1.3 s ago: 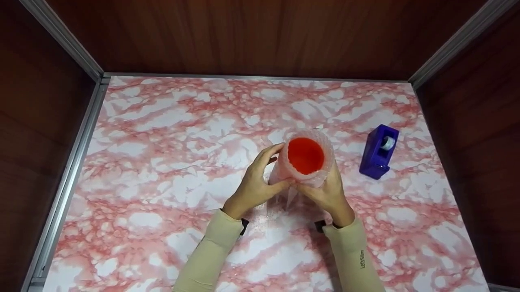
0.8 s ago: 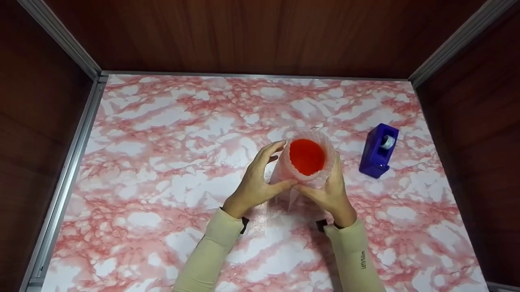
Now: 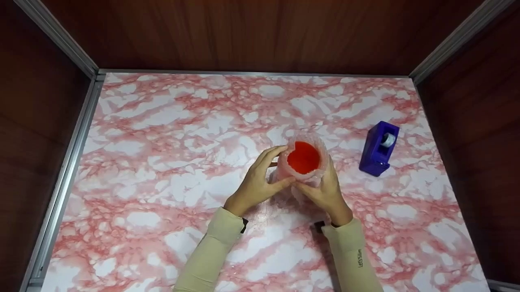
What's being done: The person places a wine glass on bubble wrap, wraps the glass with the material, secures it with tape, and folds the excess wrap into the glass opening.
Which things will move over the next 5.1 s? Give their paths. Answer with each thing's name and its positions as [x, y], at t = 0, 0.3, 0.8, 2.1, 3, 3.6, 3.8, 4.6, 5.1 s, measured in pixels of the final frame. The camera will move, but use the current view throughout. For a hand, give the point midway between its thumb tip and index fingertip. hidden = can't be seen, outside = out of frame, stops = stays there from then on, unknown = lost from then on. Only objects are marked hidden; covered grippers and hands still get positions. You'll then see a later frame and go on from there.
left hand: [296, 161] [295, 161] [293, 160] [297, 166] [298, 174] stops
right hand: [308, 161] [308, 161] [314, 170] [316, 169] [312, 174] [317, 165] [318, 148] [303, 148] [304, 143]

